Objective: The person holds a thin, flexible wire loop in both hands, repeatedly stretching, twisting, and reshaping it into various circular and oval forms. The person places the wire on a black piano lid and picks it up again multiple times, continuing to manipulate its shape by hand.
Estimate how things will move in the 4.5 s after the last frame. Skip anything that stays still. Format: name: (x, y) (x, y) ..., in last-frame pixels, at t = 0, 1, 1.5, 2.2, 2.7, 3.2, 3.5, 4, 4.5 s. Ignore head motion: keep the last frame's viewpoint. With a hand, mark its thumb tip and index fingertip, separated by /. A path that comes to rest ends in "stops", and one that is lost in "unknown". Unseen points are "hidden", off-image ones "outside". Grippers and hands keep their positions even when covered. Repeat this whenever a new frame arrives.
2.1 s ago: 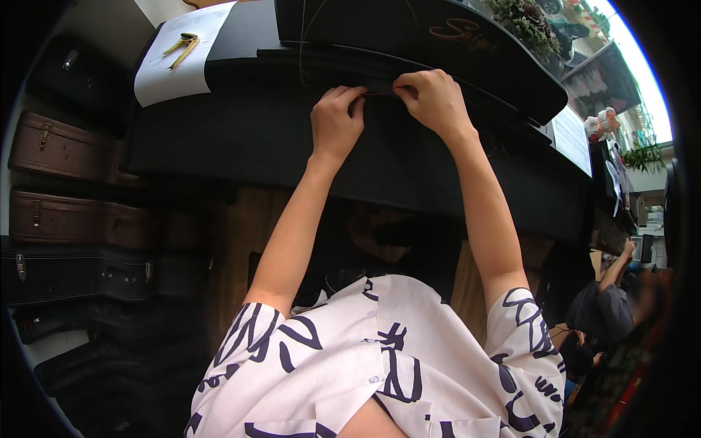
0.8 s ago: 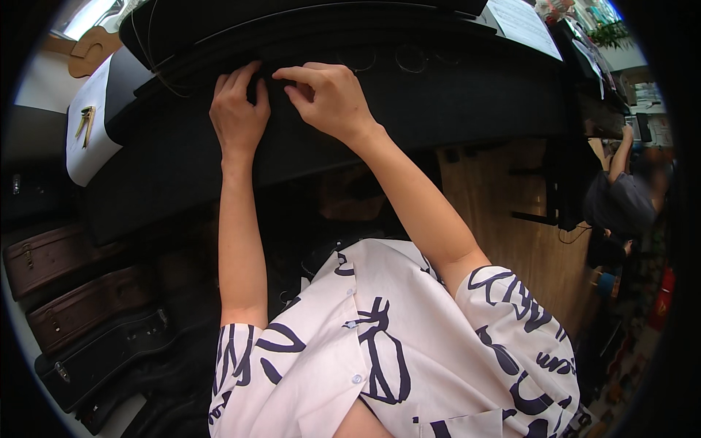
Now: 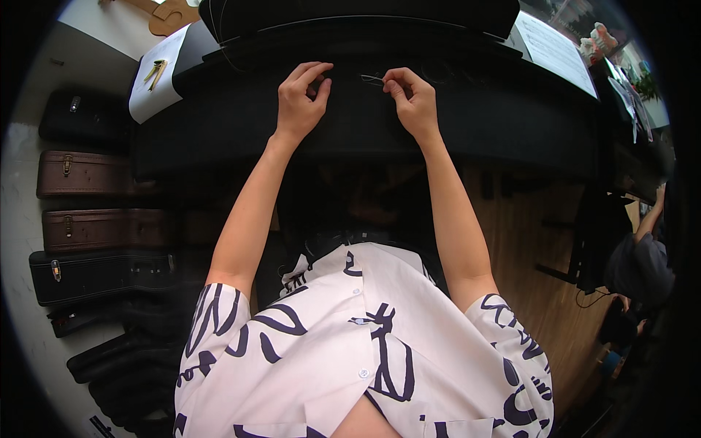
coiled thin metal wire (guitar string): (373, 80) (364, 168) (353, 170) (352, 180) (354, 171) stops
left hand: (327, 77)/(332, 65) (351, 152)/(361, 151) (329, 157)/(332, 148) (338, 164)/(343, 164) (344, 165)/(346, 157) (337, 163)/(341, 162) (335, 164)/(340, 162) (347, 169)/(347, 158) (343, 163)/(351, 156)
right hand: (389, 81)/(385, 80) (385, 143)/(380, 146) (374, 149)/(371, 153) (367, 165)/(365, 163) (366, 156)/(364, 155) stops

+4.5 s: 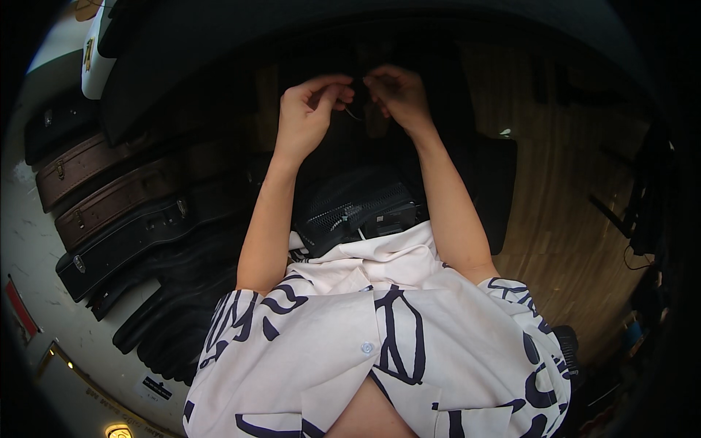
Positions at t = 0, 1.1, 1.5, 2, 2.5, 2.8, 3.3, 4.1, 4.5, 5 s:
coiled thin metal wire (guitar string): (363, 101) (355, 109) (357, 108) (351, 103) (350, 100) (350, 105) (351, 105) (359, 98) (354, 145) (320, 161)
left hand: (340, 90)/(350, 81) (340, 102)/(345, 96) (340, 95)/(343, 89) (338, 96)/(334, 79) (334, 91)/(335, 83) (336, 92)/(342, 87) (336, 81)/(337, 81) (314, 112)/(313, 113) (334, 129)/(328, 115) (309, 153)/(306, 140)
right hand: (365, 80)/(364, 81) (365, 85)/(363, 86) (363, 88)/(367, 95) (364, 85)/(367, 93) (364, 86)/(366, 92) (362, 90)/(364, 96) (364, 89)/(365, 94) (376, 82)/(372, 82) (358, 120)/(356, 117) (344, 152)/(344, 147)

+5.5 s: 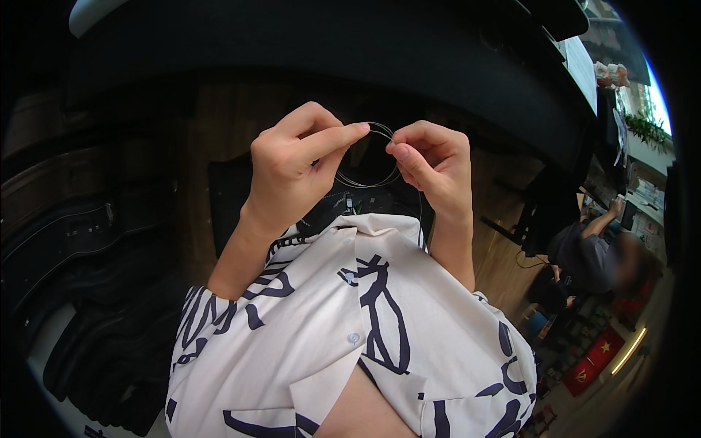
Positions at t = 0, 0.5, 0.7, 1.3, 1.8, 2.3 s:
coiled thin metal wire (guitar string): (367, 155) (390, 165) (409, 169) (411, 159) (384, 110) (405, 126)
left hand: (345, 137)/(362, 127) (379, 146)/(394, 141) (391, 152)/(413, 149) (380, 151)/(414, 144) (372, 131)/(384, 121) (359, 137)/(370, 126)
right hand: (394, 147)/(391, 149) (413, 166)/(414, 165) (425, 172)/(429, 170) (441, 162)/(436, 161) (442, 147)/(434, 148) (429, 149)/(421, 151)

